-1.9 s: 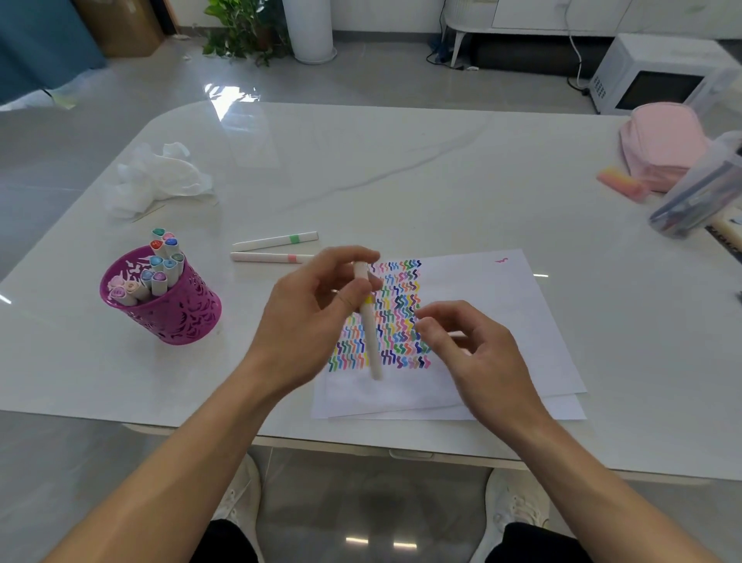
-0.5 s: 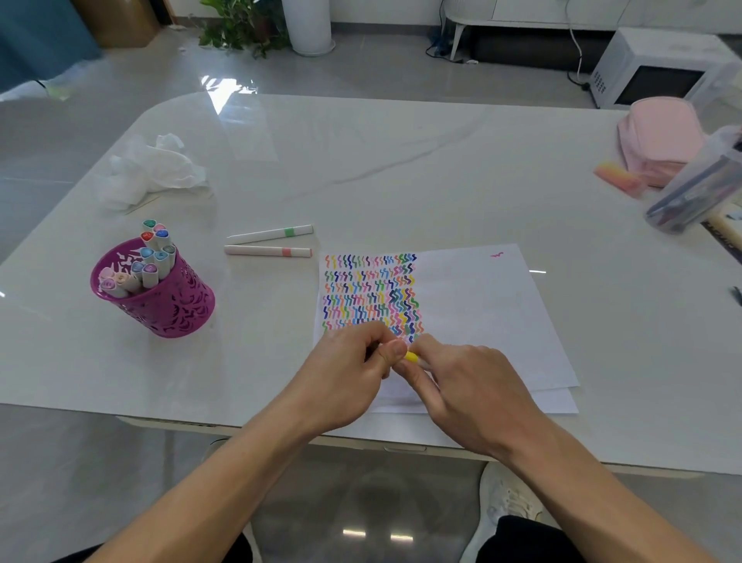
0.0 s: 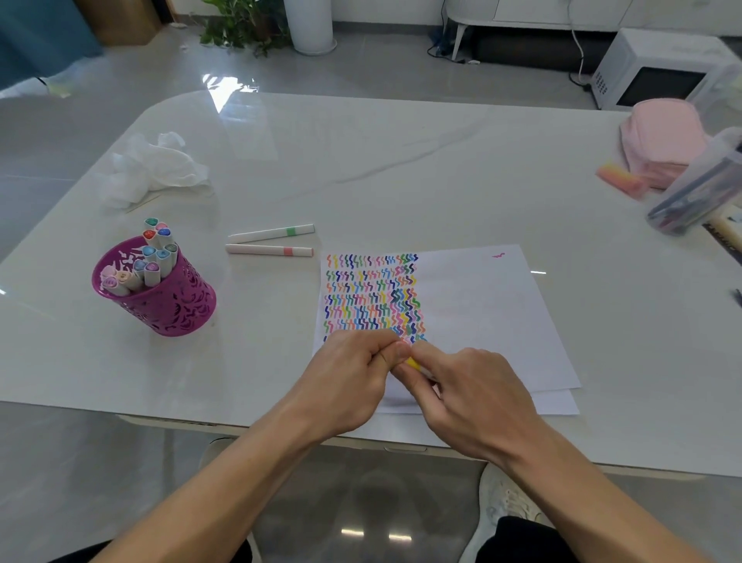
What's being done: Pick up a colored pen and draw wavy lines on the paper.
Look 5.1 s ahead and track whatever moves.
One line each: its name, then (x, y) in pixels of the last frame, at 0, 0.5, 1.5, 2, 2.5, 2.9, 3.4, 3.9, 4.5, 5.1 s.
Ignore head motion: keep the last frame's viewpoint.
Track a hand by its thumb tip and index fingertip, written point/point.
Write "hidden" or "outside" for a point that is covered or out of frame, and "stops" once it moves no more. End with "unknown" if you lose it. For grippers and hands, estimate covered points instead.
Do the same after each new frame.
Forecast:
white marker with yellow band: (422, 369) (441, 330) (477, 362) (474, 365) (475, 368) (505, 329) (475, 315) (454, 321) (451, 327) (290, 289)
left hand: (403, 340)/(386, 372) (373, 322)/(370, 342) (389, 357)/(390, 349) (389, 357)/(389, 349) (387, 358)/(387, 350) (395, 358)/(398, 346) (393, 336)/(400, 320) (403, 333)/(407, 348) (397, 333)/(403, 353) (288, 261)/(286, 250)
right hand: (399, 363)/(418, 370) (435, 335)/(429, 335) (440, 354)/(461, 360) (436, 356)/(458, 361) (437, 364)/(459, 367) (467, 319)/(476, 314) (453, 315)/(439, 314) (438, 316)/(437, 324) (433, 324)/(430, 332) (413, 332)/(416, 333)

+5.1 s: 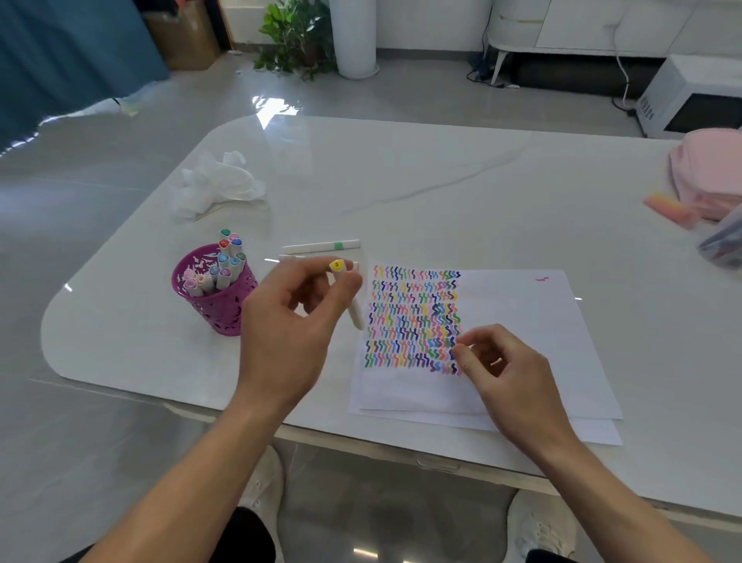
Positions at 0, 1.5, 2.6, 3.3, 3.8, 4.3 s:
white marker with yellow band: (350, 300) (211, 267) stops
white marker with pink band: (304, 258) (304, 258) (322, 273) (391, 322) (458, 370) (468, 388)
left hand: (351, 274)/(349, 264) (218, 254)/(208, 230) (327, 281)/(335, 261) (389, 296)/(403, 262) (438, 355)/(435, 369) (440, 366)/(440, 388)
right hand: (455, 348)/(459, 349) (459, 359)/(457, 361) (465, 353)/(462, 353) (449, 340)/(450, 343) (437, 368)/(437, 366) (450, 382)/(441, 376)

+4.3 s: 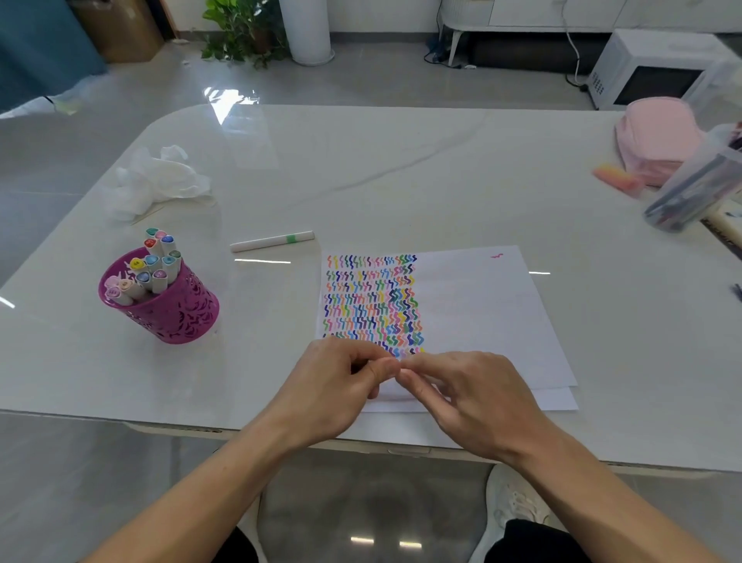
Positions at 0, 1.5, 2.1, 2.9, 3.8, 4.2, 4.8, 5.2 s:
white marker with pink band: (420, 374) (474, 359) (475, 359) (464, 314) (442, 323) (371, 281) (61, 220) (114, 274)
left hand: (395, 354)/(396, 377) (384, 358)/(377, 349) (383, 356)/(376, 349) (393, 338)/(392, 322) (395, 336)/(402, 327) (351, 280)/(350, 276) (19, 196)/outside (86, 233)/(86, 208)
right hand: (403, 370)/(398, 364) (437, 348)/(463, 355) (438, 352)/(464, 361) (441, 317)/(440, 315) (423, 325)/(419, 329) (424, 316)/(419, 315) stops

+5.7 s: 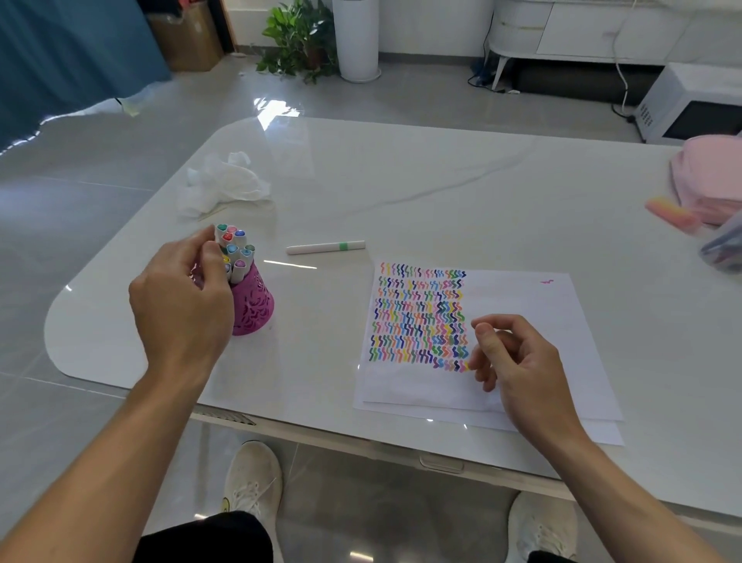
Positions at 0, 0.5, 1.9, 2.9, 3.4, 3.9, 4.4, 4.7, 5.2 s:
white marker with green band: (326, 247) (326, 247) (426, 352) (479, 383) (486, 384) (513, 336) (530, 371) (530, 378) (527, 378)
left hand: (203, 240)/(208, 223) (343, 291)/(350, 268) (424, 340)/(431, 287) (447, 368)/(458, 373) (451, 368)/(459, 375) (429, 354)/(428, 352) (441, 380)/(435, 386) stops
right hand: (480, 327)/(472, 330) (494, 332)/(486, 332) (443, 344)/(435, 332) (453, 373)/(464, 376) (458, 369)/(452, 378) (508, 334)/(489, 326) (498, 350)/(493, 349) (495, 361)/(515, 369) (493, 362)/(513, 373)

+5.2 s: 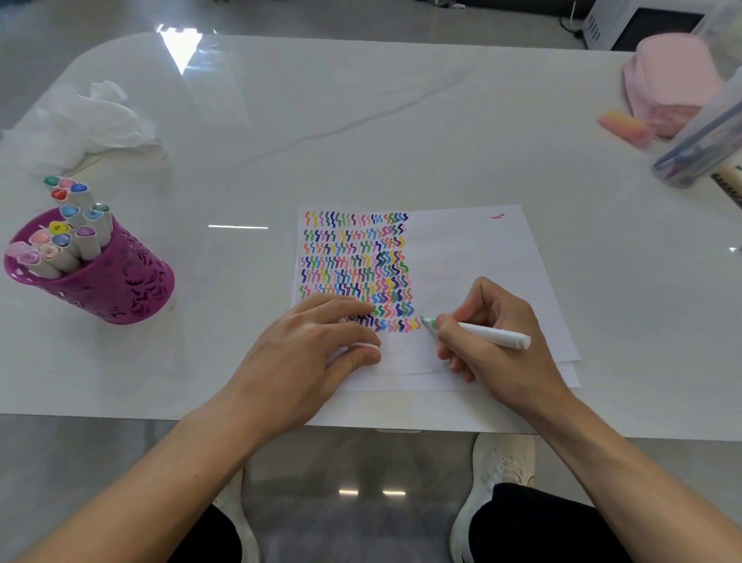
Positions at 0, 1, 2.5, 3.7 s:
white marker with green band: (478, 332) (483, 294) (408, 281) outside
left hand: (376, 353)/(377, 353) (379, 322)/(379, 293) (362, 285)/(366, 273) outside
right hand: (440, 318)/(462, 328) (443, 293)/(434, 289) (408, 302)/(399, 295) (415, 294)/(406, 303)

